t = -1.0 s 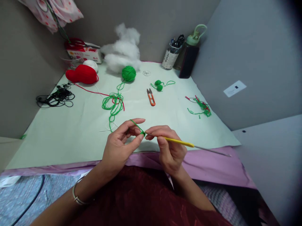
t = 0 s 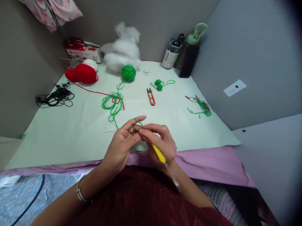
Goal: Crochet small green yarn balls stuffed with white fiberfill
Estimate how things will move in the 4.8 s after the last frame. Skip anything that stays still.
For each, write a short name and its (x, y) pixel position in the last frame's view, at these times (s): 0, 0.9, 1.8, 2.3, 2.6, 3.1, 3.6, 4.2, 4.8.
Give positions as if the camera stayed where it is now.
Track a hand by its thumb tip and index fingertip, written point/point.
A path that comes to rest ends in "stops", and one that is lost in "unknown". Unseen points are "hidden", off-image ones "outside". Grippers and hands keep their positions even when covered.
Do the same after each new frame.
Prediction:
yellow-handled crochet hook: (158, 152) (177, 127) (157, 159) (169, 144) (180, 133) (177, 128) (179, 139) (163, 158) (169, 141)
small green crochet piece with working yarn: (141, 128) (146, 133) (146, 132) (145, 132) (140, 128) (145, 133) stops
left hand: (146, 131)/(145, 118) (146, 132)/(147, 123) (146, 131)/(146, 117) (149, 132)/(147, 118) (141, 127)/(144, 120) (146, 132)/(146, 121) (145, 134)/(145, 122) (147, 135)/(146, 123) (148, 134)/(147, 119)
right hand: (148, 137)/(140, 133) (164, 126)/(155, 128) (149, 141)/(142, 136) (150, 136)/(143, 132) (161, 129)/(154, 128) (163, 128)/(155, 129) (162, 136)/(153, 135) (148, 143)/(141, 138) (151, 136)/(144, 132)

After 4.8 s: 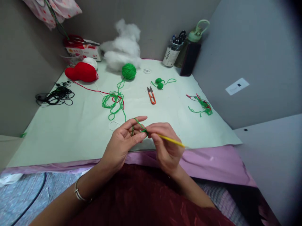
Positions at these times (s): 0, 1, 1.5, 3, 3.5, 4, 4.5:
yellow-handled crochet hook: (169, 140) (184, 133) (181, 135) (175, 128) (178, 141) (174, 147) (157, 158)
left hand: (148, 133)/(147, 118) (146, 131)/(146, 123) (147, 131)/(147, 122) (148, 134)/(142, 112) (147, 134)/(138, 110) (144, 130)/(145, 117) (147, 132)/(147, 118)
right hand: (150, 135)/(144, 131) (167, 129)/(159, 130) (165, 132)/(156, 133) (165, 127)/(157, 130) (161, 138)/(152, 137) (156, 140)/(148, 135) (148, 140)/(143, 133)

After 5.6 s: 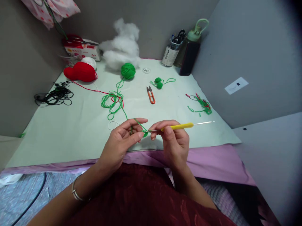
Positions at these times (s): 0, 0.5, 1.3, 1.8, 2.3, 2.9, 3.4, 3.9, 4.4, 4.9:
yellow-handled crochet hook: (179, 127) (176, 143) (172, 136) (173, 133) (173, 130) (172, 130) (168, 131) (164, 129) (172, 125) (172, 146)
right hand: (165, 127)/(156, 129) (156, 138)/(148, 137) (153, 133)/(146, 130) (159, 129)/(153, 129) (159, 128)/(152, 127) (158, 127)/(151, 126) (147, 131)/(149, 129) (150, 129)/(147, 125) (160, 125)/(154, 126) (154, 138)/(146, 137)

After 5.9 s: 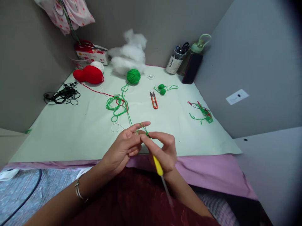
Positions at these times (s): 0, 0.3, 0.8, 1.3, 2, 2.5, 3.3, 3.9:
yellow-handled crochet hook: (157, 163) (176, 137) (179, 131) (178, 130) (182, 136) (182, 138) (181, 152) (185, 150)
left hand: (148, 132)/(149, 122) (149, 134)/(149, 123) (153, 140)/(155, 125) (153, 140)/(152, 125) (151, 136)/(148, 133) (151, 136)/(147, 134) (152, 137)/(148, 132) (153, 137)/(146, 135)
right hand: (149, 143)/(143, 138) (162, 134)/(155, 135) (167, 131)/(161, 134) (166, 129)/(159, 131) (167, 133)/(160, 135) (166, 135)/(160, 135) (161, 141)/(155, 140) (166, 143)/(159, 141)

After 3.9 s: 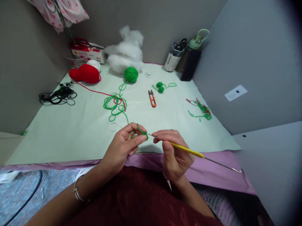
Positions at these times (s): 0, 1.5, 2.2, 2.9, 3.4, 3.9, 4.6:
yellow-handled crochet hook: (182, 148) (177, 154) (181, 150) (175, 151) (175, 133) stops
left hand: (150, 136)/(144, 133) (150, 138)/(145, 134) (151, 136)/(145, 135) (151, 138)/(148, 118) (152, 138)/(149, 122) (149, 133)/(148, 121) (151, 136)/(149, 124)
right hand: (163, 141)/(156, 139) (158, 144)/(151, 140) (162, 142)/(155, 140) (155, 142)/(149, 138) (160, 130)/(155, 130) (159, 130)/(153, 130) (158, 129)/(153, 129)

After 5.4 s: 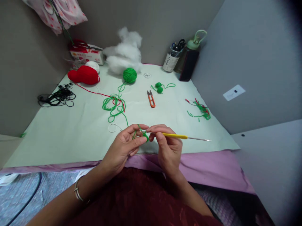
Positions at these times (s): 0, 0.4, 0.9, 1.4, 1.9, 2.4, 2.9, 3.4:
yellow-handled crochet hook: (171, 136) (179, 133) (178, 136) (179, 138) (180, 139) (179, 140) (156, 161) (163, 157)
left hand: (150, 136)/(149, 128) (146, 133)/(145, 131) (147, 133)/(145, 132) (149, 134)/(145, 133) (148, 134)/(145, 133) (148, 135)/(145, 133) (149, 138)/(145, 118) (150, 137)/(147, 119)
right hand: (157, 131)/(151, 132) (162, 129)/(156, 129) (161, 133)/(155, 133) (162, 134)/(156, 135) (164, 135)/(157, 136) (161, 136)/(155, 136) (146, 142)/(141, 137) (151, 138)/(145, 134)

